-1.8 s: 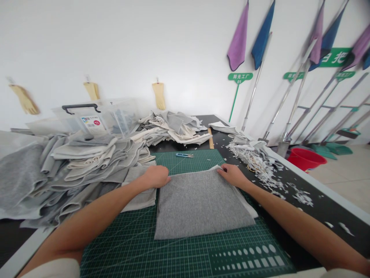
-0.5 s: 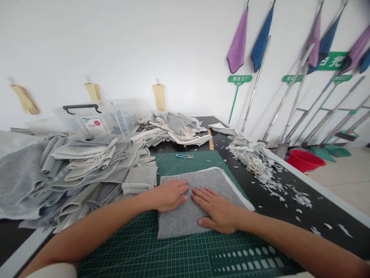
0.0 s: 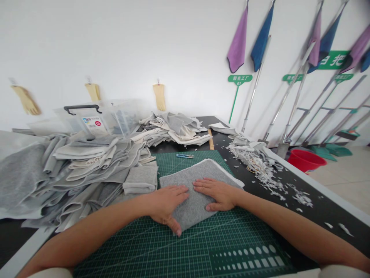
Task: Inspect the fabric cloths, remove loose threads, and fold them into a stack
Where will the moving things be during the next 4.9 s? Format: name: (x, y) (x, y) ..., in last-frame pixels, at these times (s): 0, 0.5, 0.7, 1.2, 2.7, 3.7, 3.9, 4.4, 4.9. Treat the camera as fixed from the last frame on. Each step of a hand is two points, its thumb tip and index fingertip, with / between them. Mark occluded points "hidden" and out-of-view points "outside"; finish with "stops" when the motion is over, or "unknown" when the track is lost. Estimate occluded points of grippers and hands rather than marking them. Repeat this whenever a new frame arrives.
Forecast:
grey fabric cloth: (197, 196) (195, 193) (194, 190) (198, 185) (212, 173) (214, 174) stops
left hand: (180, 237)/(191, 196) (186, 231)/(195, 210) (187, 221)/(192, 214) (195, 216)/(196, 207) (198, 159)/(197, 155) (202, 159)/(201, 153) (212, 173)/(213, 167) (217, 193)/(219, 177) (205, 179)/(213, 175)
right hand: (210, 212)/(194, 189) (210, 202)/(196, 184) (210, 217)/(196, 195) (205, 215)/(195, 211) (229, 163)/(234, 171) (230, 168)/(235, 168) stops

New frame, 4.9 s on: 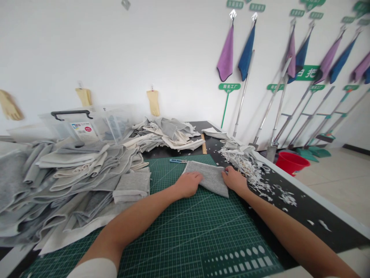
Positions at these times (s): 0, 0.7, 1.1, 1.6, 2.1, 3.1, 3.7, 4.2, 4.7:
grey fabric cloth: (208, 178) (207, 178) (206, 178) (203, 174) (207, 181) (216, 185) (207, 186) (205, 186) (204, 186)
left hand: (197, 184)/(205, 179) (190, 179)/(194, 179) (192, 181)/(192, 180) (194, 184)/(195, 182) (203, 202)/(206, 173) (200, 185)/(205, 170) (199, 171)/(202, 170) (198, 171)/(199, 173) (196, 167)/(197, 169)
right hand: (223, 171)/(227, 170) (223, 172)/(227, 171) (217, 173)/(216, 170) (207, 192)/(203, 178) (219, 182)/(212, 172) (221, 175)/(218, 174) (220, 170)/(212, 175) (219, 171)/(214, 172) (213, 181)/(208, 175)

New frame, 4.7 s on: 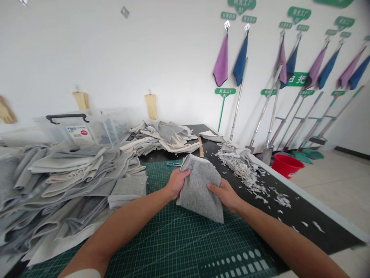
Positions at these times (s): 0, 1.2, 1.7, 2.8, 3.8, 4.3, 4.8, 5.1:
grey fabric cloth: (200, 189) (209, 193) (208, 187) (200, 187) (185, 187) (121, 172) (68, 160) (66, 159)
left hand: (192, 171)/(193, 172) (196, 187)/(204, 187) (183, 189)/(197, 185) (199, 176)/(198, 180) (185, 169)/(186, 166) unknown
right hand: (209, 184)/(204, 178) (215, 181)/(213, 175) (218, 177)/(217, 174) (204, 192)/(204, 179) (208, 182)/(203, 194) (199, 190)/(200, 199) stops

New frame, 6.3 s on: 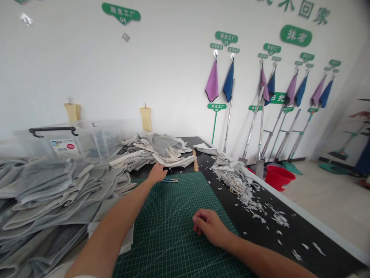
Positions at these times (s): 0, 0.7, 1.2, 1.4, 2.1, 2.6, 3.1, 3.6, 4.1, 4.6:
light grey white-edged cloth: (177, 161) (177, 161) (178, 163) (178, 167) (183, 188) (196, 181) (181, 202) (180, 214) (186, 209) (187, 214)
left hand: (167, 169)/(165, 165) (166, 175)/(169, 171) (168, 158)/(168, 148) (170, 149)/(169, 139) (170, 161)/(168, 164) (174, 181)/(178, 179) (177, 175)/(180, 173) (177, 180)/(178, 163) (175, 193)/(182, 175) (177, 187)/(184, 177)
right hand: (193, 217)/(194, 224) (194, 218)/(194, 225) (194, 220)/(194, 225) (193, 217)/(192, 220) (214, 181)/(208, 177) (216, 180)/(212, 181) (196, 197)/(187, 182) (193, 188)/(188, 179) (198, 186)/(193, 190) (195, 195)/(193, 187)

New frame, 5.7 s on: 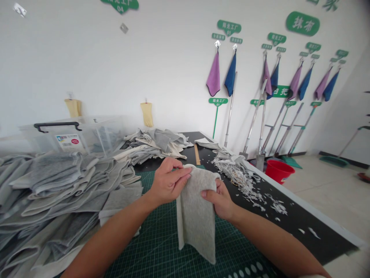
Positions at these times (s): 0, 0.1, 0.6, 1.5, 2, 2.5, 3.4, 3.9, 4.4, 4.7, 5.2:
light grey white-edged cloth: (197, 208) (196, 208) (196, 209) (195, 203) (195, 204) (195, 204) (193, 199) (194, 188) (200, 194) (197, 199) (194, 184)
left hand: (186, 177)/(191, 170) (185, 177)/(191, 171) (174, 162)/(169, 147) (183, 172)/(186, 174) (185, 175)/(188, 175) (178, 165)/(178, 167) (185, 179)/(187, 181) (170, 174)/(173, 178) (186, 169)/(180, 156) (177, 166)/(179, 168) (163, 164)/(163, 156)
right hand: (201, 193)/(201, 194) (201, 193)/(202, 195) (201, 194)/(204, 196) (199, 192)/(201, 196) (199, 193)/(205, 199) (198, 194)/(208, 200) (202, 183)/(197, 177) (215, 179)/(212, 173) (209, 183)/(211, 192) (205, 186)/(204, 179) (231, 165)/(226, 165)

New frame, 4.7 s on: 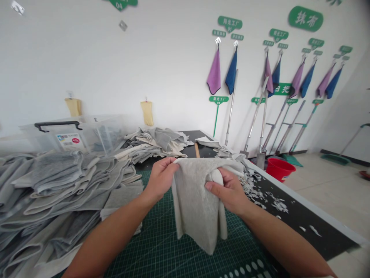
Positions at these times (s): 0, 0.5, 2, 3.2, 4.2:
light grey white-edged cloth: (198, 197) (195, 182) (194, 193) (192, 178) (191, 192)
left hand: (177, 164)/(180, 166) (164, 162)/(163, 154) (164, 170)/(164, 153) (169, 168)/(172, 148) (169, 187)/(171, 184)
right hand: (206, 184)/(205, 178) (232, 163)/(227, 164) (227, 164)/(225, 154) (212, 166)/(206, 153) (208, 182)/(209, 176)

